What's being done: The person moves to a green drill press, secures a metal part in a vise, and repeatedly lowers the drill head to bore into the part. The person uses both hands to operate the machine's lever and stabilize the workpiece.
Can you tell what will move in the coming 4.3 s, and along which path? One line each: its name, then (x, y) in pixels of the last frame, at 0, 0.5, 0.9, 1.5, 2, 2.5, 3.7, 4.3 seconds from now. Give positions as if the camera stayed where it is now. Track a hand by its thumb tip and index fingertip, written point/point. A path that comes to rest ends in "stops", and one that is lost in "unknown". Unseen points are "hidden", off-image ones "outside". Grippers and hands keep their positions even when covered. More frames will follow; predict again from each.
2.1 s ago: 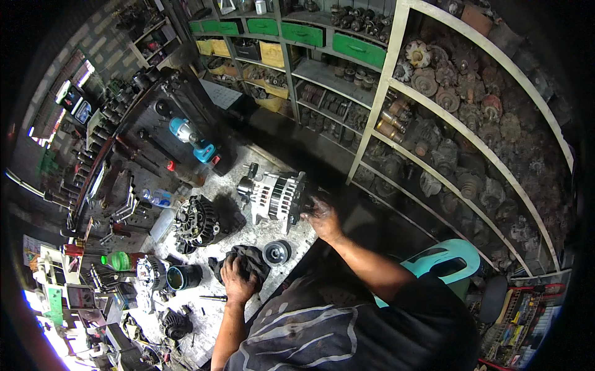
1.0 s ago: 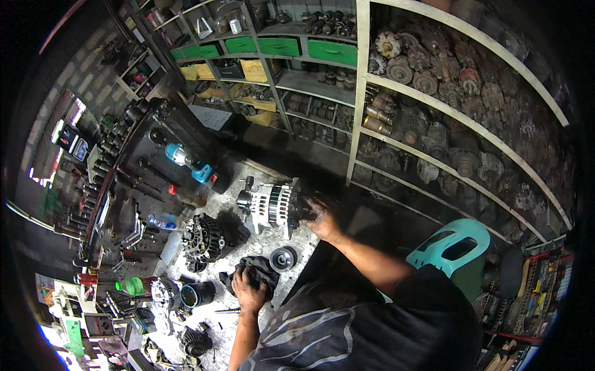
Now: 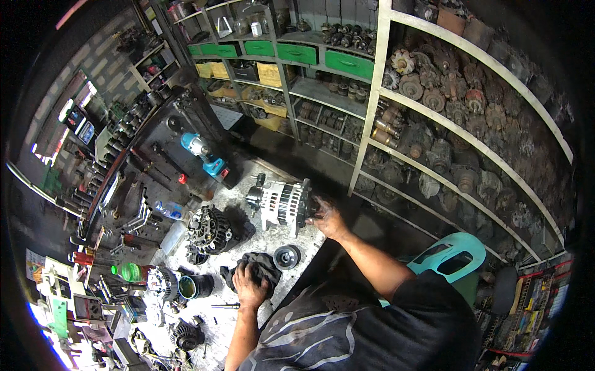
small round metal pulley: (313, 210) (318, 206) (321, 208) (319, 207) (319, 209) (319, 210) (322, 204) (341, 208)
right hand: (306, 224)/(314, 196) (316, 222)/(316, 200) (316, 216)/(316, 196) (317, 208)/(320, 202) (316, 199)/(317, 212) (319, 214)/(324, 207) (312, 217)/(319, 192) (341, 211)/(338, 205)

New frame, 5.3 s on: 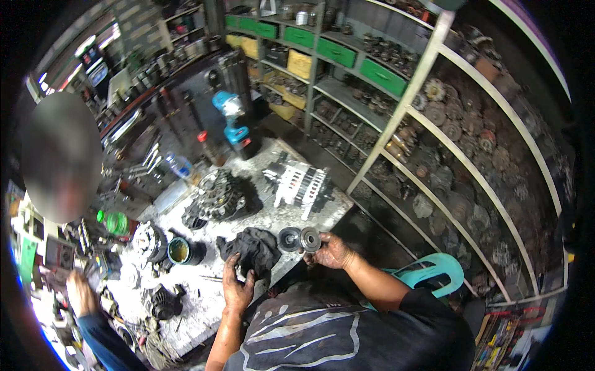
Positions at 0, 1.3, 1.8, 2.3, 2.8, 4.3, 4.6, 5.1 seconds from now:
small round metal pulley: (311, 240) (277, 314) hidden hidden hidden (83, 358) (78, 337) (69, 288)
left hand: (251, 272)/(238, 255) (359, 369)/outside outside outside outside unknown
right hand: (322, 234)/(302, 242) (282, 313)/(267, 319) (280, 317)/(281, 309) (229, 370)/(230, 364) outside (84, 362)/(84, 358) (78, 341)/(79, 336) (79, 309)/(81, 308)

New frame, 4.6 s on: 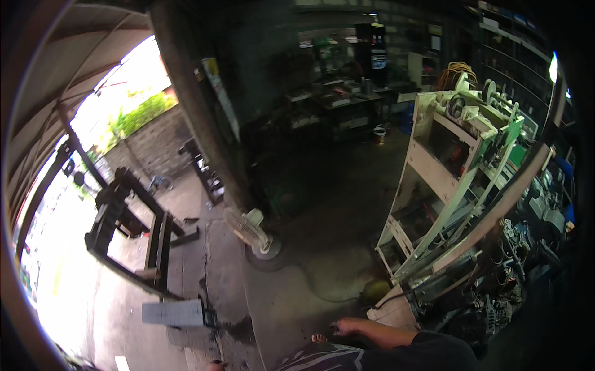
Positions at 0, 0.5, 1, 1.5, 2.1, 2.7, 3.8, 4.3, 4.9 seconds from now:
small round metal pulley: (335, 327) (359, 232) (368, 171) (371, 137) (340, 102) (343, 94) (329, 76) stops
left hand: (228, 360)/(220, 357) (267, 270)/(264, 269) (295, 189)/(291, 193) (299, 161)/(297, 166) (306, 101)/(301, 100) (303, 94)/(304, 95) (311, 89)/(309, 91) stops
right hand: (333, 335)/(329, 327) (361, 275)/(363, 274) (366, 214)/(369, 218) (367, 142)/(369, 144) (340, 108)/(340, 107) (345, 99)/(344, 99) (332, 83)/(329, 82) stops

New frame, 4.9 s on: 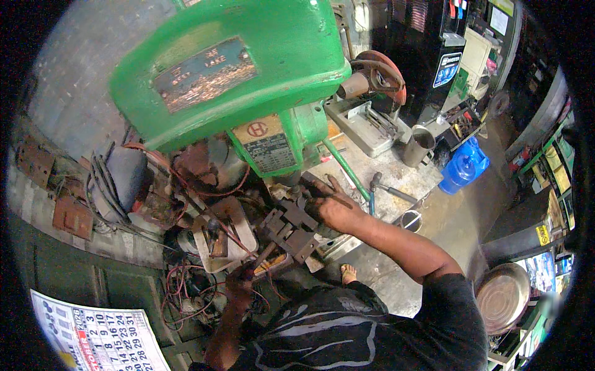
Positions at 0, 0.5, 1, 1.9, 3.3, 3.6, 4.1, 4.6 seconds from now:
steel drill press vise: (294, 225) (295, 224) (305, 214) (305, 214) (314, 208) (313, 209) stops
blue-handled screwdriver: (372, 204) (372, 204) (372, 204) (360, 284) (281, 286) (277, 284) (270, 289) (267, 281)
left hand: (252, 269)/(250, 261) (258, 270)/(254, 265) (259, 266)/(262, 261) (267, 246)/(272, 260) (293, 245)/(291, 194) stops
right hand: (323, 214)/(313, 205) (322, 211)/(310, 200) (381, 211)/(388, 206) (365, 291)/(372, 283) (289, 302)/(292, 290) (282, 296)/(289, 289) (275, 300)/(282, 292) (267, 289)/(272, 277)

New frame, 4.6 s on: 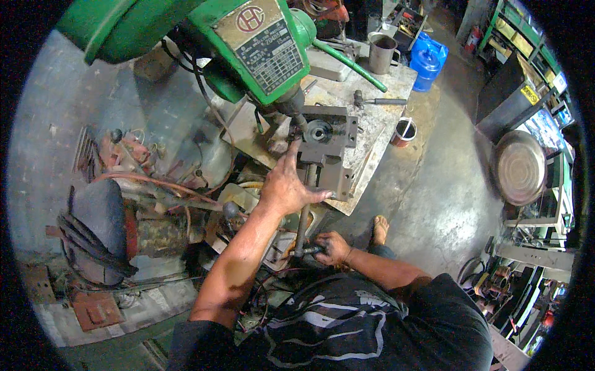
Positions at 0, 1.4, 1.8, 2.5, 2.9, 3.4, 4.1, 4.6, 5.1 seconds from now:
small round metal pulley: (318, 132) (317, 132) (310, 140) (307, 148) (308, 142) (309, 134) (310, 136) (309, 140) (307, 144)
steel drill press vise: (322, 150) (320, 147) (308, 162) (302, 172) (301, 176) (309, 154) (307, 152) (299, 162) (302, 166)
blue-handled screwdriver: (311, 249) (346, 221) (393, 148) (386, 86) (384, 97) (378, 122) hidden hidden hidden
left hand: (326, 195)/(292, 139) (317, 188)/(283, 147) (302, 247)/(290, 238) (258, 228)/(255, 226) (298, 195)/(267, 188) (305, 186)/(270, 175) (304, 183)/(269, 177) (301, 188)/(274, 184) (293, 193)/(270, 194)
right hand: (317, 257)/(314, 242) (356, 240)/(361, 235) (397, 158)/(395, 148) (391, 89)/(386, 79) (305, 146)/(281, 140) (233, 87)/(220, 58) (225, 88)/(217, 67) (337, 188)/(316, 165) (318, 19)/(310, 37)

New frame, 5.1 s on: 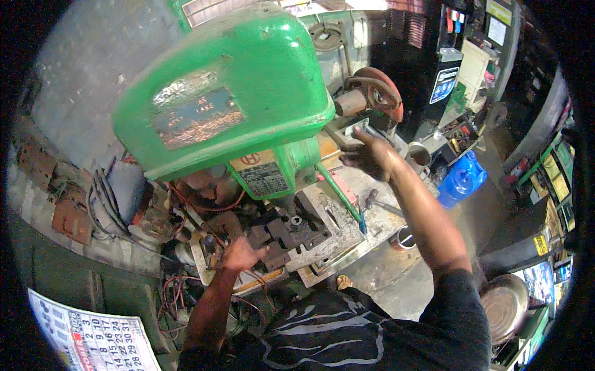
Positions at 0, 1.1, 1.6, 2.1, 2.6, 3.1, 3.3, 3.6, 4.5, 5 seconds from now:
green drill press feed lever: (338, 192) (342, 177) (341, 182) (341, 183) (342, 180) (341, 174) stops
right hand: (356, 125)/(345, 135) (364, 219)/(361, 197) (341, 202)/(346, 200) (334, 189)/(344, 198) (331, 182)/(338, 187) (331, 178)/(337, 180) (330, 176)/(336, 175) (331, 174)/(333, 165) stops

